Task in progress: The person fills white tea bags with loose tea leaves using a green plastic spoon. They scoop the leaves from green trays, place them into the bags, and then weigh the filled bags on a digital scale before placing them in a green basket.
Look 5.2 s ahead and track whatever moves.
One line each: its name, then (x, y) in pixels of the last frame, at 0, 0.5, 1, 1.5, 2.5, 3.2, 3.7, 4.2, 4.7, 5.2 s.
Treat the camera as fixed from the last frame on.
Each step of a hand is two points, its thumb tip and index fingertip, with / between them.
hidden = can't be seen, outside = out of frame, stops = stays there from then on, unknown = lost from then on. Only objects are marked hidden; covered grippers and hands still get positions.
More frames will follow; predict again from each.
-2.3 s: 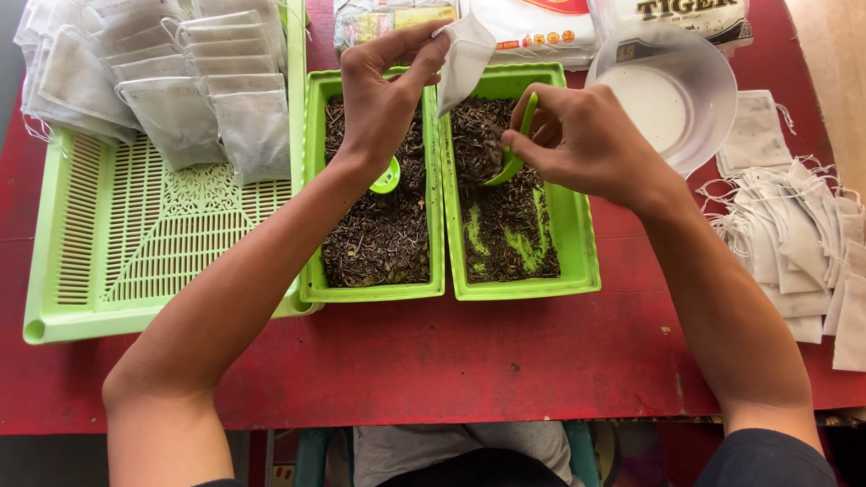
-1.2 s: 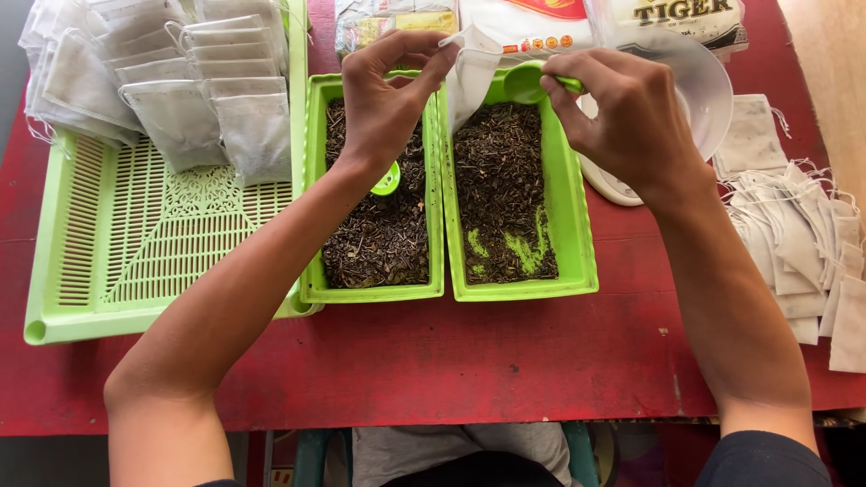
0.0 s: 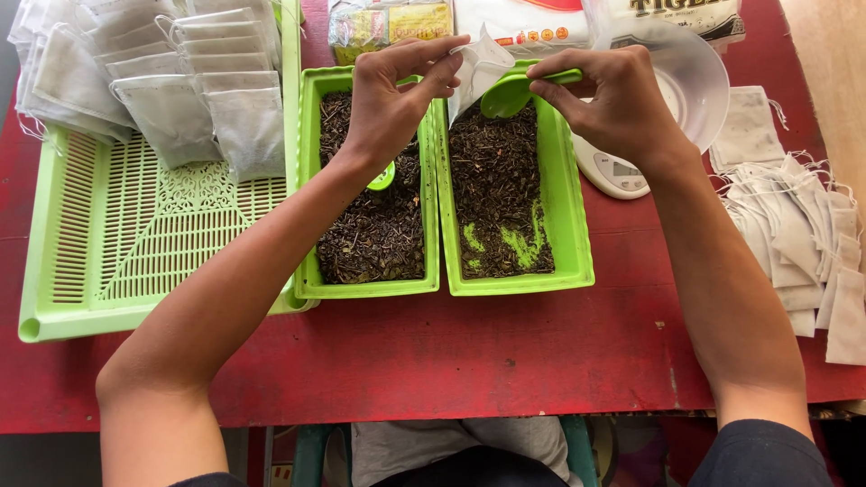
white drawstring tea bag: (476, 70) (476, 75) (475, 78) (483, 92) (471, 80) (474, 87) (472, 85) (476, 86) (475, 101) (462, 68)
green plastic spoon: (521, 92) (523, 97) (553, 70) (586, 40) (561, 56) (540, 112) (536, 110) (573, 66) (562, 43) (567, 28)
left hand: (460, 65)/(464, 39) (461, 67)/(465, 42) (464, 66)/(458, 55) (475, 81)/(473, 67) (461, 64)/(459, 46) (466, 67)/(465, 51) (465, 65)/(464, 54) (467, 68)/(469, 58) (476, 81)/(473, 59) (438, 46)/(447, 34)
right hand: (532, 91)/(529, 74) (534, 91)/(534, 80) (565, 54)/(570, 45) (628, 6)/(642, 12) (578, 45)/(577, 29) (545, 93)/(544, 90) (547, 95)/(545, 89) (599, 33)/(606, 32) (585, 22)/(591, 17) (585, 14)/(593, 8)

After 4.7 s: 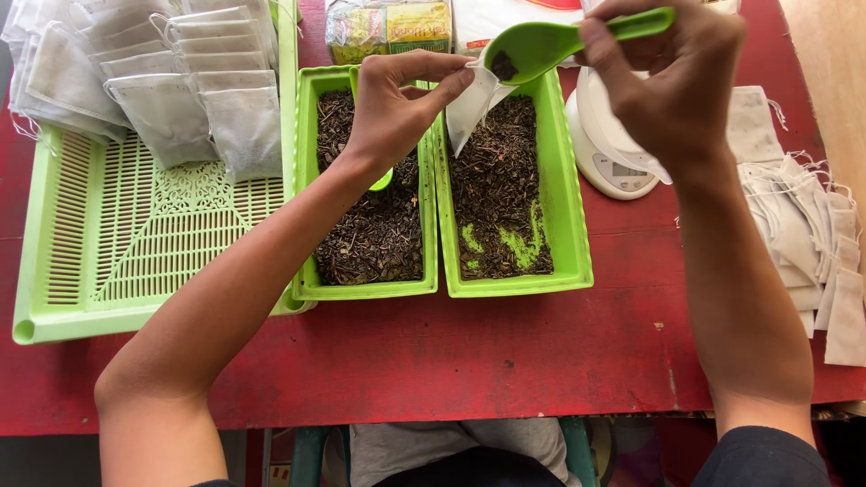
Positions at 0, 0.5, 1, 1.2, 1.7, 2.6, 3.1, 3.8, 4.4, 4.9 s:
white drawstring tea bag: (472, 100) (459, 66) (448, 77) (453, 83) stops
green plastic spoon: (560, 42) (566, 27) (539, 125) (522, 137) (520, 91) (512, 111) (503, 118) (503, 111) (508, 100) (496, 109)
left hand: (473, 80)/(471, 57) (435, 44)/(444, 33) (434, 36)/(438, 38) (436, 43)/(441, 47) (442, 54)/(436, 51) (447, 53)/(440, 53) (447, 51)/(451, 52) stops
right hand: (584, 20)/(590, 16) (584, 13)/(592, 6) (537, 100)/(535, 51) (520, 116)/(519, 82) (526, 79)/(530, 67) (526, 92)/(523, 74) (515, 101)/(512, 87) (513, 89)/(517, 81) (520, 78)/(528, 74) (507, 95)/(514, 92)

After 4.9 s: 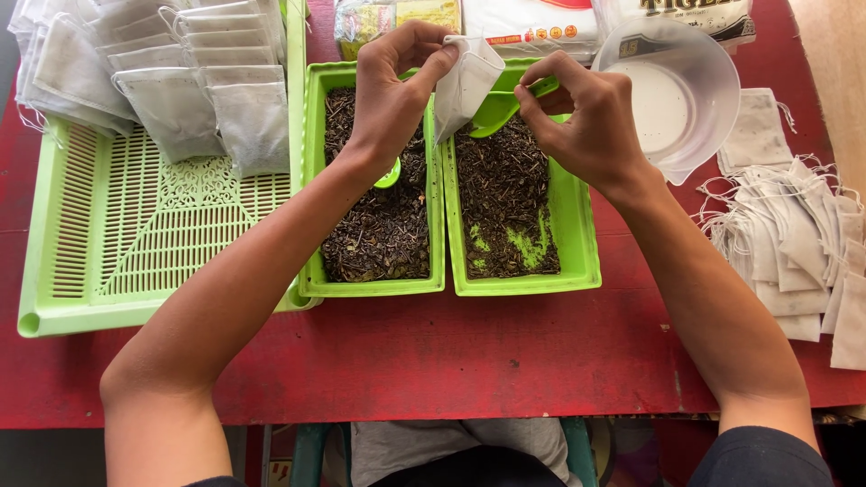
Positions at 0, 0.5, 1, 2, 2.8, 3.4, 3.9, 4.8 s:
white drawstring tea bag: (467, 82) (468, 82) (468, 83) (489, 78) (493, 117) (493, 109) (474, 71) (480, 82)
green plastic spoon: (506, 107) (504, 107) (506, 110) (588, 45) (596, 57) (563, 46) (566, 109) (533, 202)
left hand: (457, 48)/(461, 48) (457, 49)/(462, 49) (457, 48)/(461, 49) (477, 62)/(474, 44) (500, 97)/(498, 79) (496, 82)/(491, 66) (451, 42)/(460, 35) (459, 45)/(486, 35)
right hand: (517, 93)/(524, 90) (513, 100)/(519, 96) (514, 95)/(524, 92) (617, 8)/(625, 15) (626, 10)/(651, 19) (594, 26)/(597, 35) (574, 76)/outside (483, 128)/(489, 112)

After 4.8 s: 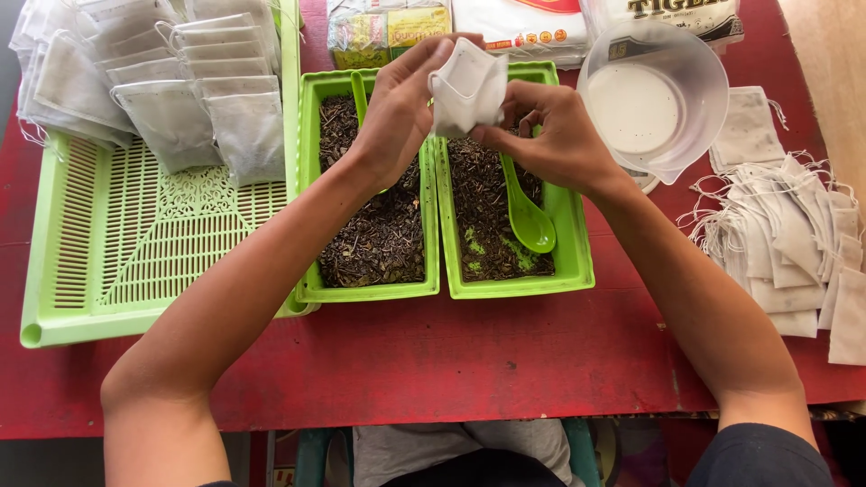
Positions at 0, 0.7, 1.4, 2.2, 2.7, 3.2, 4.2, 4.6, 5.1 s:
white drawstring tea bag: (468, 89) (489, 46) (483, 67) (494, 53) (487, 75) (487, 84) (475, 70) (475, 78) (477, 84)
green plastic spoon: (522, 206) (522, 206) (522, 206) (522, 206) (522, 206) (522, 206) (522, 206) (523, 161) (511, 147)
left hand: (446, 54)/(473, 43) (481, 104)/(479, 82) (472, 86)/(477, 79) (469, 79)/(478, 92) (489, 95)/(470, 51) (480, 80)/(472, 68) (464, 62)/(453, 52) (467, 67)/(459, 58) (468, 69)/(461, 64)
right hand: (473, 133)/(479, 118) (494, 102)/(499, 96) (499, 91)/(516, 84) (501, 99)/(496, 83) (491, 104)/(511, 98) (483, 123)/(496, 109) (501, 183)/(520, 168) (505, 138)/(530, 122) (509, 114)/(514, 102)

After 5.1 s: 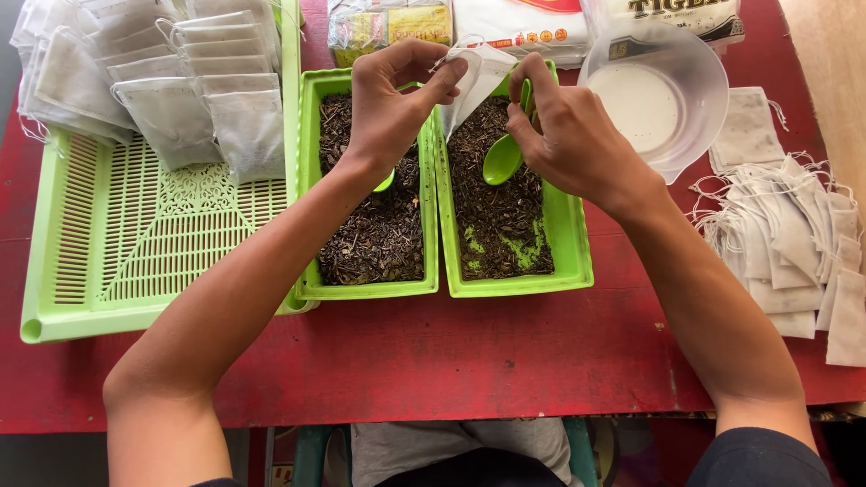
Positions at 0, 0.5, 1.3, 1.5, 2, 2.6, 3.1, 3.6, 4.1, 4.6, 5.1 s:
white drawstring tea bag: (476, 81) (473, 73) (475, 74) (478, 83) (495, 112) (487, 94) (469, 84) (486, 47) (501, 44) (496, 49) (507, 83)
green plastic spoon: (510, 145) (506, 137) (523, 125) (552, 100) (596, 42) (592, 13) (492, 163) stops
left hand: (468, 66)/(461, 62) (459, 61)/(458, 55) (459, 59)/(462, 58) (458, 64)/(464, 58) (486, 92)/(487, 84) (469, 75)/(474, 66) (440, 54)/(442, 58) (421, 35)/(463, 31) (490, 109)/(493, 93) (495, 107)/(495, 86) (488, 99)/(495, 85)
right hand: (509, 112)/(514, 100) (509, 101)/(515, 89) (531, 91)/(537, 79) (567, 53)/(572, 46) outside/(656, 42) outside (500, 136)/(488, 92) (484, 113)/(483, 90) (509, 81)/(507, 92) (493, 102)/(509, 87) (495, 102)/(491, 58)

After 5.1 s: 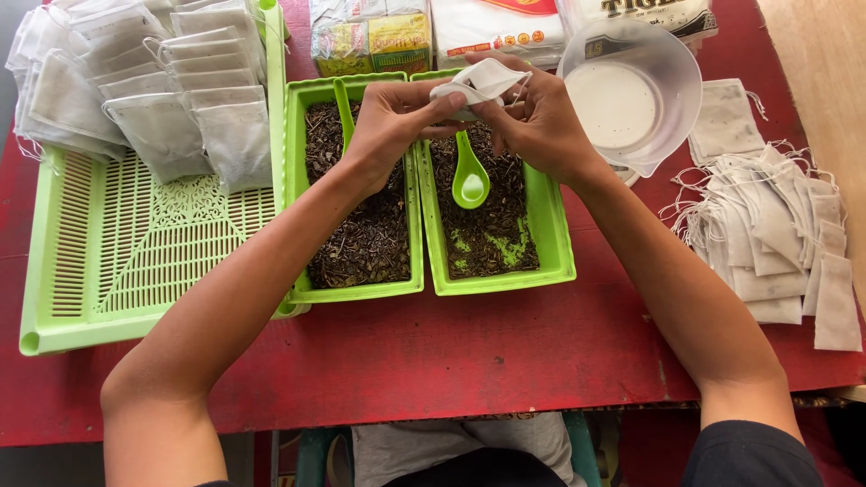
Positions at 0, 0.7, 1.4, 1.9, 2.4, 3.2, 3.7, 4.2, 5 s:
white drawstring tea bag: (480, 85) (475, 64) (473, 70) (475, 87) (471, 80) (468, 83) (470, 83) (467, 77) (475, 88)
left hand: (461, 102)/(469, 88) (463, 110)/(466, 90) (464, 116)/(473, 96) (463, 115)/(468, 103) (460, 112)/(467, 116) (459, 109)/(469, 115) (461, 113)/(471, 110) (458, 116)/(468, 108) (464, 126)/(469, 133)
right hand: (471, 105)/(465, 62) (471, 109)/(471, 101) (486, 94)/(474, 90) (461, 121)/(472, 135) (462, 123)/(463, 134) (476, 99)/(468, 89) (477, 100)/(467, 104) (461, 124)/(451, 108) (468, 128)/(459, 84)

